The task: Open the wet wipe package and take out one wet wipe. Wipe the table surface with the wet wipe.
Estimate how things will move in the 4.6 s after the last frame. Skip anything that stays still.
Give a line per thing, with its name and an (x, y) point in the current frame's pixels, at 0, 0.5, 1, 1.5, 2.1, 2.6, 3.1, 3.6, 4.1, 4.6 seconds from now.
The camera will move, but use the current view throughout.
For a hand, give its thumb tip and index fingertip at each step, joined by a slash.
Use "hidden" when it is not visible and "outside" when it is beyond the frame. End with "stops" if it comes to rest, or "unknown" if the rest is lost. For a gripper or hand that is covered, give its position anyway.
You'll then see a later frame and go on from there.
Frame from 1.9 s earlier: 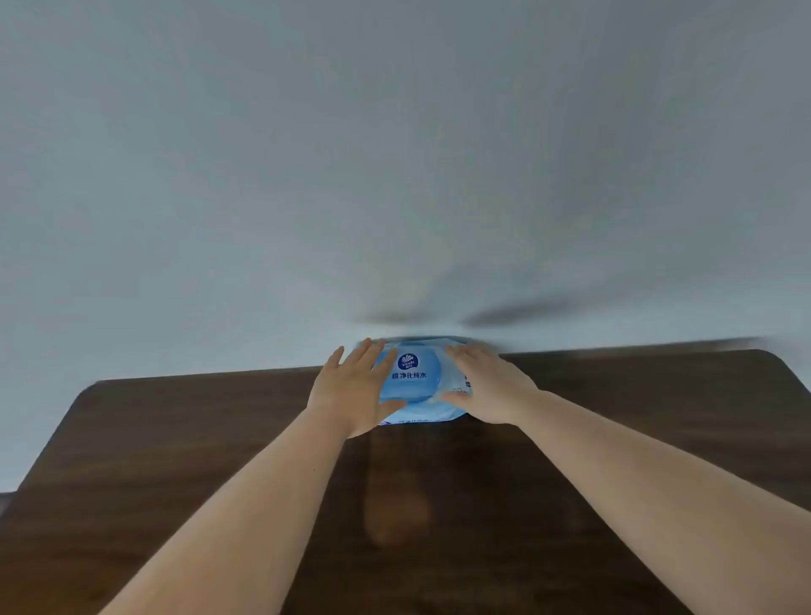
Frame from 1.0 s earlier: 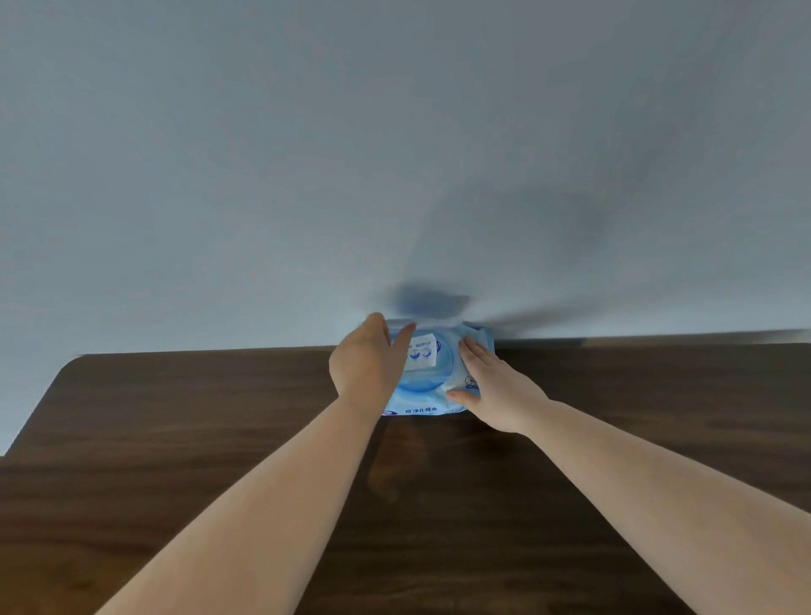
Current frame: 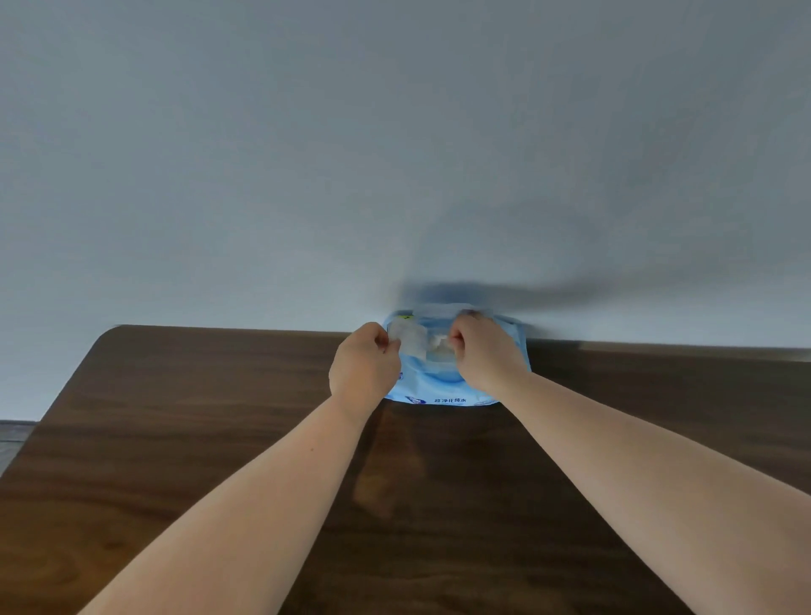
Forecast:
white wet wipe: (441, 344) (471, 330) (459, 366) (384, 405) (321, 466) (181, 452) (124, 459) (433, 462) (759, 507) outside
left hand: (389, 335)/(386, 346) (448, 337)/(444, 300) (434, 334)/(433, 339) (351, 353)/(355, 394) (251, 492)/(250, 468) (138, 577)/(62, 522) (145, 569)/(64, 518) (326, 527)/(284, 452) (645, 557)/(593, 452) (673, 573)/(610, 463)
right hand: (459, 333)/(456, 339) (501, 293)/(511, 295) (480, 325)/(492, 332) (407, 409)/(423, 418) (290, 489)/(301, 439) (142, 488)/(161, 435) (79, 504)/(96, 450) (392, 485)/(411, 431) (710, 508)/(729, 469) (800, 518)/outside

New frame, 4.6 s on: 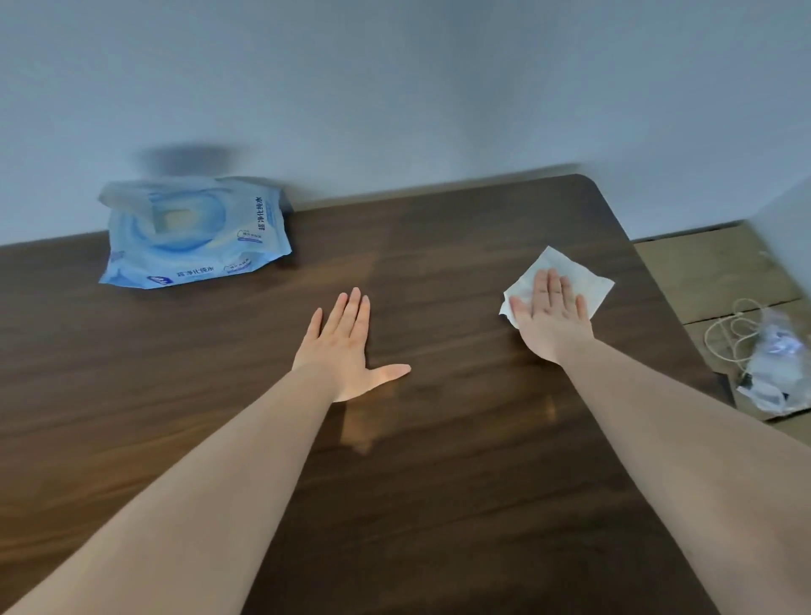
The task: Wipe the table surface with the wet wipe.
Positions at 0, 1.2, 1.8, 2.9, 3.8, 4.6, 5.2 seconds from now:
white wet wipe: (556, 289) outside outside (589, 313) (104, 441) outside (124, 458)
left hand: (407, 361)/(368, 293) outside outside (393, 396)/(359, 325) outside outside outside
right hand: (518, 297)/(543, 272) outside outside (550, 318)/(577, 292) (54, 491)/(83, 421) outside (77, 507)/(107, 436)

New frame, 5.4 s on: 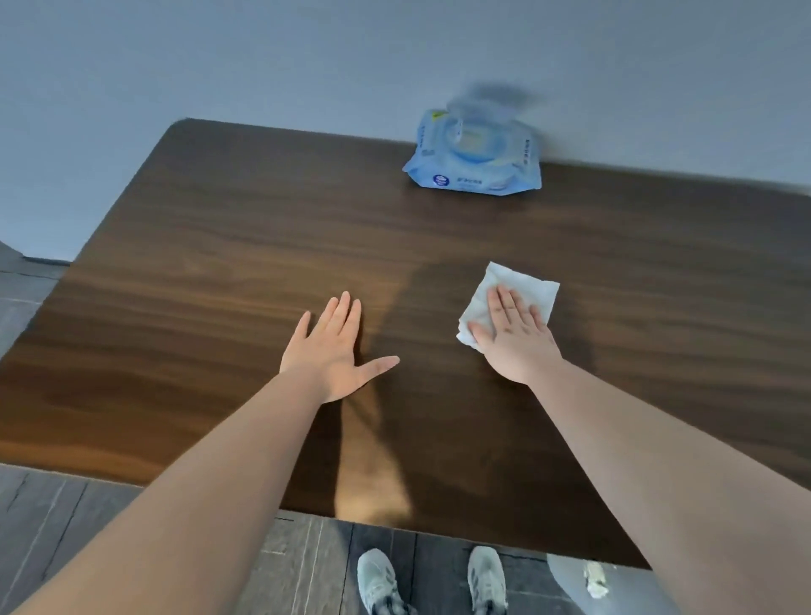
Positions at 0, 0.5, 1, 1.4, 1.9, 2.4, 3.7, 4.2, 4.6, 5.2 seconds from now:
white wet wipe: (508, 306) (790, 365) (792, 365) (575, 309) (292, 286) (165, 287) (667, 374) outside (746, 421) (364, 375)
left hand: (398, 354)/(358, 295) (629, 375)/(587, 308) (641, 382)/(590, 313) (433, 373)/(382, 314) (223, 395)/(143, 361) (222, 394)/(144, 356) (487, 382)/(438, 316) (619, 398)/(571, 328) (585, 405)/(543, 338) (202, 450)/(119, 404)
right hand: (476, 321)/(494, 286) (745, 363)/(773, 342) (746, 362)/(774, 341) (539, 322)/(558, 288) (263, 313)/(278, 274) (135, 318)/(144, 279) (629, 382)/(649, 347) (771, 426)/(800, 398) (700, 424)/(723, 390) (328, 400)/(344, 351)

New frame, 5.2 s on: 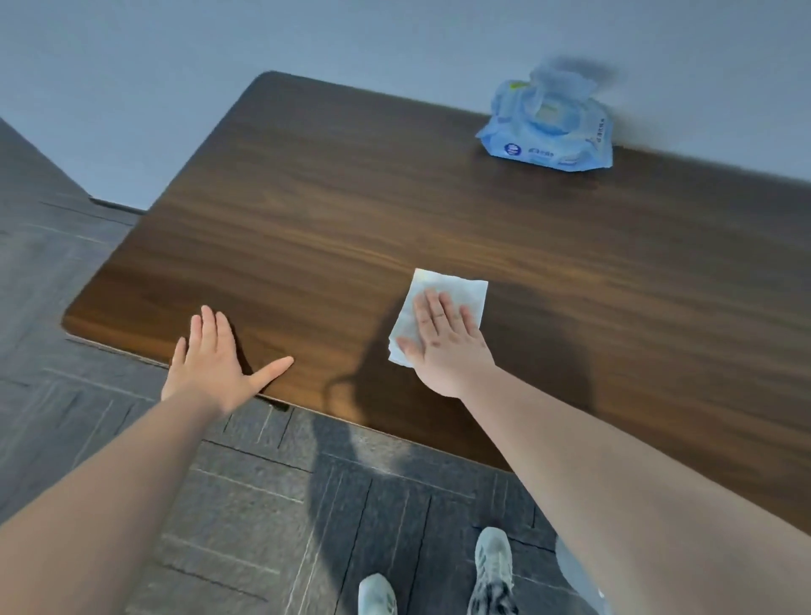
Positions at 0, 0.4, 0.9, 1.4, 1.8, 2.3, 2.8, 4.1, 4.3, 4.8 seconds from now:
white wet wipe: (438, 317) (297, 270) (229, 259) (441, 310) (747, 428) outside (631, 398) (362, 358) (469, 390) outside
left hand: (291, 357)/(218, 308) (280, 354)/(211, 304) (279, 352)/(211, 301) (328, 366)/(283, 308) (542, 390)/(511, 314) (675, 444)/(641, 355) (507, 381)/(476, 321) (303, 396)/(244, 319) (383, 392)/(342, 314) (694, 442)/(671, 357)
right hand: (404, 333)/(421, 294) (263, 291)/(281, 254) (199, 289)/(204, 249) (407, 332)/(421, 291) (697, 427)/(727, 396) outside (591, 403)/(613, 365) (331, 392)/(338, 336) (435, 417)/(449, 361) outside

